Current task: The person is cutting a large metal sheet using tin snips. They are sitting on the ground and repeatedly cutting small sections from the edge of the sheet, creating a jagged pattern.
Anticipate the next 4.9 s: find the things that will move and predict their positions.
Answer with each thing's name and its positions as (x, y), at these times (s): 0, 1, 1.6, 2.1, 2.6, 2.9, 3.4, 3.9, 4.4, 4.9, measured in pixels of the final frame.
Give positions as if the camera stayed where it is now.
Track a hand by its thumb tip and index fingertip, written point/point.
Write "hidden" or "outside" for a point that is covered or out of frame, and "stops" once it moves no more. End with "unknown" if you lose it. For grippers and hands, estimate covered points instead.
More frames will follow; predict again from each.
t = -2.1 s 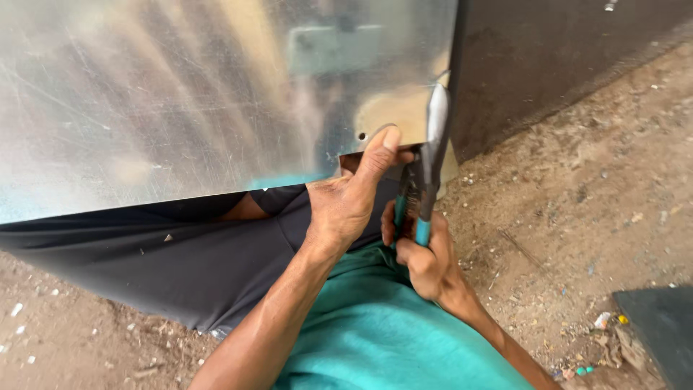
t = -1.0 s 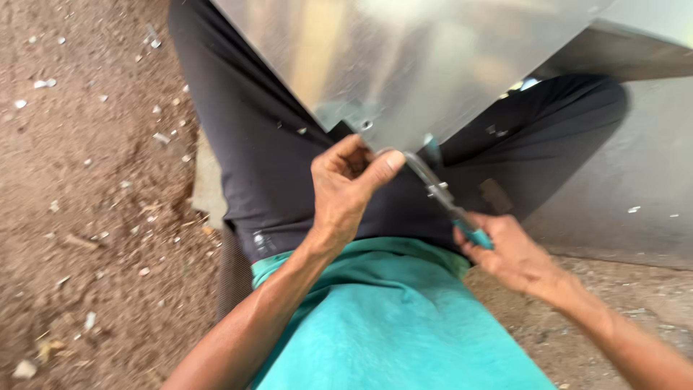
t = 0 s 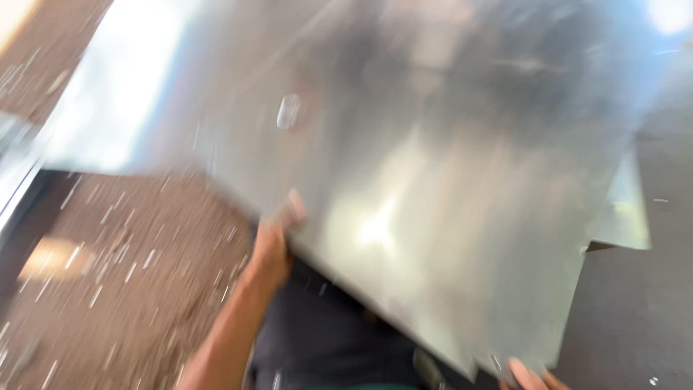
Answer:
notched metal sheet: (433, 173) (424, 10) hidden hidden hidden hidden hidden hidden hidden hidden
large metal sheet with round dimple: (125, 97) (125, 97) (125, 97) (419, 119) (417, 179) (399, 180) (406, 201) stops
small dark marking gauge: (467, 361) (467, 361) (467, 361) (467, 361) (467, 361) (461, 353) (598, 389) (597, 384) (597, 380) (508, 343)
left hand: (293, 204)/(298, 204) (397, 146)/(391, 132) (381, 209)/(379, 183) (355, 244)/(356, 234) (403, 279)/(406, 265) (481, 286)/(541, 265) (477, 295)/(543, 304) (484, 306)/(554, 302) (482, 304)/(549, 306) (482, 310)/(554, 305)
right hand: (521, 338)/(520, 332) (524, 290)/(516, 272) (492, 313)/(486, 298) (642, 296)/(644, 290) (618, 312)/(603, 323) (466, 366)/(476, 352) (597, 381)/(611, 376) (629, 373)/(637, 371) (598, 370)/(607, 367) (542, 348)/(548, 349)

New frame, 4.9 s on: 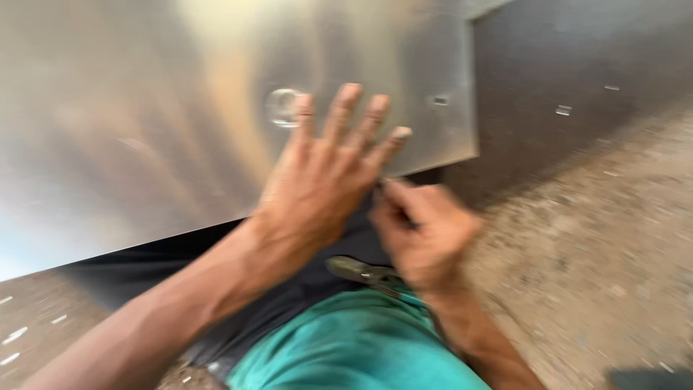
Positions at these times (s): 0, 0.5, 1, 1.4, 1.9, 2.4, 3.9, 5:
teal-handled tin snips: (370, 275) (370, 275) (425, 267) (323, 256) (360, 245) (394, 225) (422, 179) (439, 214)
large metal sheet with round dimple: (227, 108) (129, 186) (107, 276) outside (83, 306) (208, 175) (148, 127) (185, 137)
small dark marking gauge: (388, 197) (401, 195) (409, 193) stops
left hand: (344, 186)/(403, 128) (383, 195)/(379, 172) (183, 294)/(186, 277) (235, 305)/(245, 288) (216, 304)/(228, 288) (345, 182)/(353, 169) (372, 196)/(370, 183) (340, 172)/(342, 156)
right hand: (412, 187)/(418, 183) (422, 278)/(419, 242) (449, 293)/(438, 286) (400, 286)/(372, 262) (429, 271)/(427, 259) (400, 310)/(376, 278) (414, 240)/(411, 239) (432, 291)/(412, 262)

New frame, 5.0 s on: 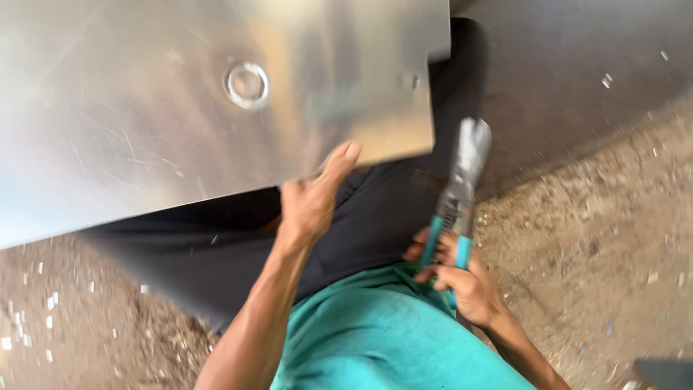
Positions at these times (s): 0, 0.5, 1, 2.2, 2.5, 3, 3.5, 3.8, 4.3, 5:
teal-handled tin snips: (457, 200) (448, 190) (432, 254) (263, 273) (315, 263) (378, 236) (418, 216) (399, 239) (382, 208) (391, 210)
large metal sheet with round dimple: (217, 97) (278, 94) (172, 176) (95, 244) (120, 220) (174, 172) (224, 146) (164, 180) (192, 173) (210, 157)
left hand: (361, 151)/(362, 136) (446, 135)/(445, 120) (288, 214)/(292, 202) (170, 327)/(156, 293) (168, 305)/(154, 290) (313, 193)/(327, 182) (214, 192)/(228, 196) (191, 218)/(198, 214) (251, 205)/(267, 186) (367, 171)/(372, 158)
right hand: (443, 278)/(424, 248) (424, 258)/(405, 240) (443, 297)/(436, 296) (323, 293)/(329, 284) (360, 290)/(370, 280) (383, 310)/(366, 288) (409, 285)/(394, 275) (421, 300)/(400, 279) (424, 261)/(420, 254) (364, 294)/(355, 273)

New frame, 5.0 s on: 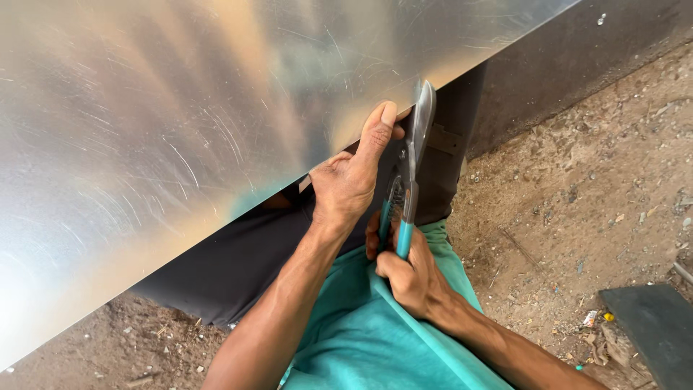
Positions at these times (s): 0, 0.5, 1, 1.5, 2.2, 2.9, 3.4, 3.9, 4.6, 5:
teal-handled tin snips: (409, 173) (410, 185) (436, 217) (439, 184) (147, 309) (237, 241) (279, 167) (313, 297) stops
large metal sheet with round dimple: (206, 119) (175, 110) (125, 92) (40, 147) (13, 268) (110, 206) (76, 220) (109, 206) (69, 237) (116, 254)
left hand: (387, 129)/(388, 116) (369, 107)/(365, 127) (129, 225)/(145, 201) (136, 292)/(147, 282) (109, 283)/(131, 259) (241, 190)/(266, 162) (195, 149)/(226, 134) (295, 162)/(286, 139) (38, 374)/(48, 357) outside
right hand: (384, 263)/(372, 242) (438, 225)/(436, 214) (442, 226)/(443, 235) (458, 220)/(449, 207) (315, 267)/(301, 250) (333, 293)/(313, 267) (395, 182)/(397, 173) (362, 208)/(367, 196) (261, 119)/(257, 116) (261, 224)/(267, 231)

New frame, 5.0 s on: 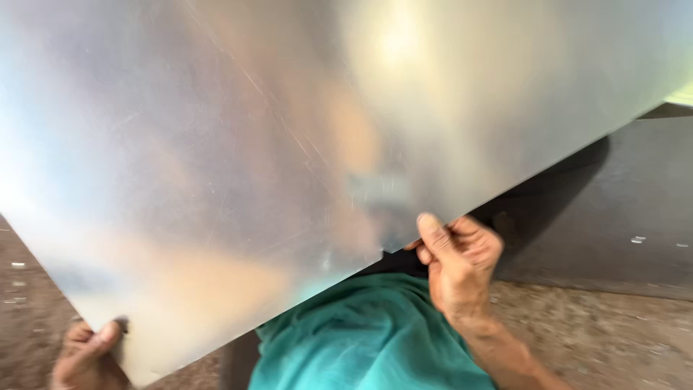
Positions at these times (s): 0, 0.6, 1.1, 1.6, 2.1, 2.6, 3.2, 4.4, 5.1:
teal-handled tin snips: (456, 278) (456, 278) (456, 278) (456, 278) (456, 278) (456, 278) (535, 284) (394, 265) (322, 216)
large metal sheet with round dimple: (281, 146) (346, 97) (328, 112) (324, 102) (319, 90) (338, 80) (430, 94) (313, 100) (269, 79)
small dark marking gauge: hidden (540, 209) (452, 240) (560, 152) (465, 192) (495, 216) (471, 207) stops
left hand: (128, 311)/(125, 305) (410, 194)/(414, 215) (415, 186)/(416, 203) (414, 187)/(408, 219) (415, 179)/(417, 195) (407, 188)/(401, 199) (533, 185)/(527, 185) (217, 172)/(233, 166) (249, 190)/(262, 198)
right hand: (439, 196)/(440, 205) (534, 218)/(538, 208) (499, 213)/(480, 208) (536, 186)/(526, 170) (534, 166)/(513, 155) (503, 284)/(504, 258) (512, 343)/(495, 320) (425, 309)/(426, 292) (391, 261)/(384, 252)

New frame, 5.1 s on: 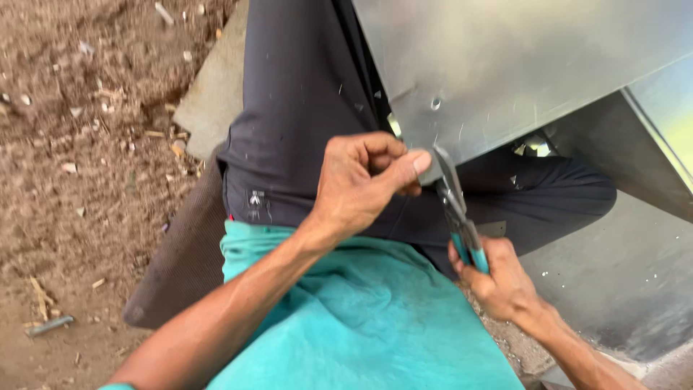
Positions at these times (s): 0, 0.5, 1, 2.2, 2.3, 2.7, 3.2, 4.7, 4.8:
teal-handled tin snips: (458, 214) (463, 182) (458, 177) (484, 173) (495, 165) (501, 152) (557, 234) (511, 244) (504, 222)
large metal sheet with round dimple: (504, 60) (490, 40) (492, 24) (502, 20) (496, 22) (489, 26) (512, 69) (466, 53) (444, 40)
left hand: (421, 160)/(416, 171) (430, 160)/(421, 173) (402, 164)/(393, 158) (395, 142)/(400, 112) (397, 138)/(404, 110) (400, 135)/(404, 100) (517, 168)/(509, 158) (442, 129)/(424, 131) (423, 131)/(404, 108)
right hand: (467, 273)/(455, 261) (469, 253)/(463, 243) (468, 241)/(468, 237) (522, 222)/(495, 196) (531, 217)/(502, 192) (538, 189)/(528, 180) (508, 295)/(485, 261) (496, 278)/(491, 274) (491, 264)/(481, 254)

